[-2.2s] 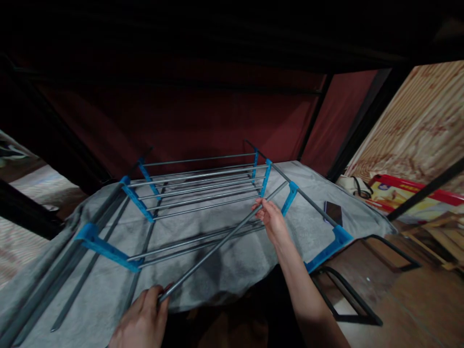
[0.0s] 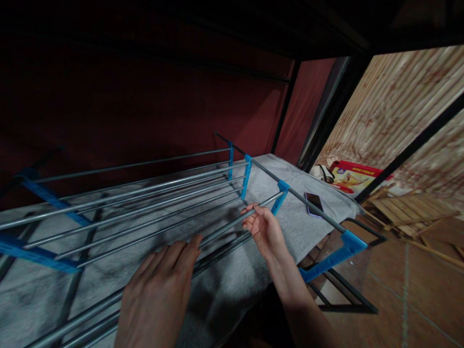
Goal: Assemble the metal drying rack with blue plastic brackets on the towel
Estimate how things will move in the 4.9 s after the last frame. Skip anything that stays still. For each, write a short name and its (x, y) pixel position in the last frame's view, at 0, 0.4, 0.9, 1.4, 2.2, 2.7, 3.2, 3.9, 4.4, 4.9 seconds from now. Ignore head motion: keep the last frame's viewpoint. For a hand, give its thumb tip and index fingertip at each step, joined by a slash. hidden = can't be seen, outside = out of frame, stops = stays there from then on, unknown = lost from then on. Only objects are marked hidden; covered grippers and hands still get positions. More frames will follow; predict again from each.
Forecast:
metal drying rack with blue brackets: (185, 220) (185, 220) (185, 218) (185, 220) (178, 217) (127, 257) (99, 282) (146, 252) (146, 251) (138, 253)
gray metal rod: (199, 244) (199, 241) (191, 240) (192, 240) (182, 243) (154, 264) (152, 266) (174, 251) (175, 250) (162, 258)
left hand: (192, 261)/(200, 241) (191, 257)/(200, 238) (185, 257)/(201, 233) (185, 252)/(202, 228) (186, 252)/(204, 228) (194, 255)/(201, 235) outside outside outside outside
right hand: (254, 208)/(249, 209) (258, 204)/(249, 210) (285, 205)/(290, 190) (282, 207)/(286, 189) (280, 207)/(286, 190) (251, 223)/(256, 202) (240, 223)/(238, 209) (240, 223)/(238, 212) (231, 230)/(232, 218) (201, 248)/(203, 235)

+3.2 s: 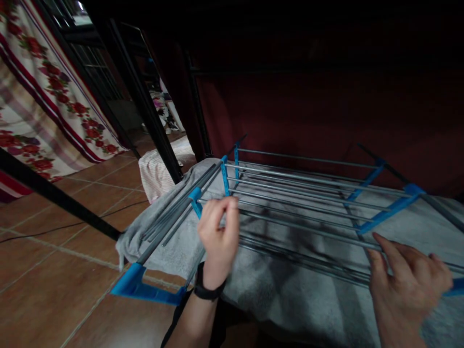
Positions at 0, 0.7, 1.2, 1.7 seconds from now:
metal drying rack with blue brackets: (286, 213) (285, 213) (283, 212) (278, 210)
left hand: (235, 211)/(242, 211) (201, 206)/(199, 197) (196, 208)/(200, 201) (196, 208)/(199, 201)
right hand: (370, 252)/(375, 236) (367, 252)/(374, 239) (351, 250)/(360, 239) (318, 240)/(323, 232)

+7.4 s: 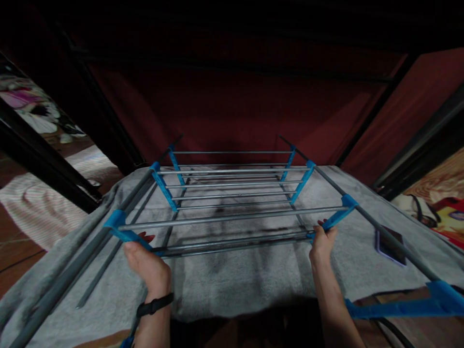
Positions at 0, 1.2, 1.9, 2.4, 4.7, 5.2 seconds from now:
gray metal rod: (233, 217) (246, 213) (248, 211) stops
left hand: (129, 247)/(145, 238) (132, 248)/(148, 242) (150, 250)/(153, 247) (151, 252)/(151, 246) unknown

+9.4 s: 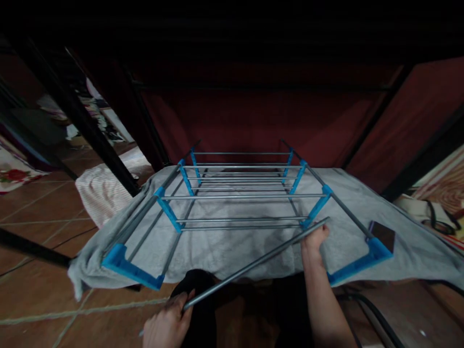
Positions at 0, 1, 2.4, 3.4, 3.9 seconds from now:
gray metal rod: (243, 272) (246, 239) (240, 218) (238, 216) (236, 213)
left hand: (187, 301)/(188, 298) (199, 259)/(197, 257) (220, 223)/(219, 218) (155, 201)/(171, 208) (149, 202)/(165, 207)
right hand: (321, 221)/(320, 222) (309, 208)/(306, 207) (245, 224)/(240, 215) (235, 218)/(235, 213) (228, 219)/(224, 212)

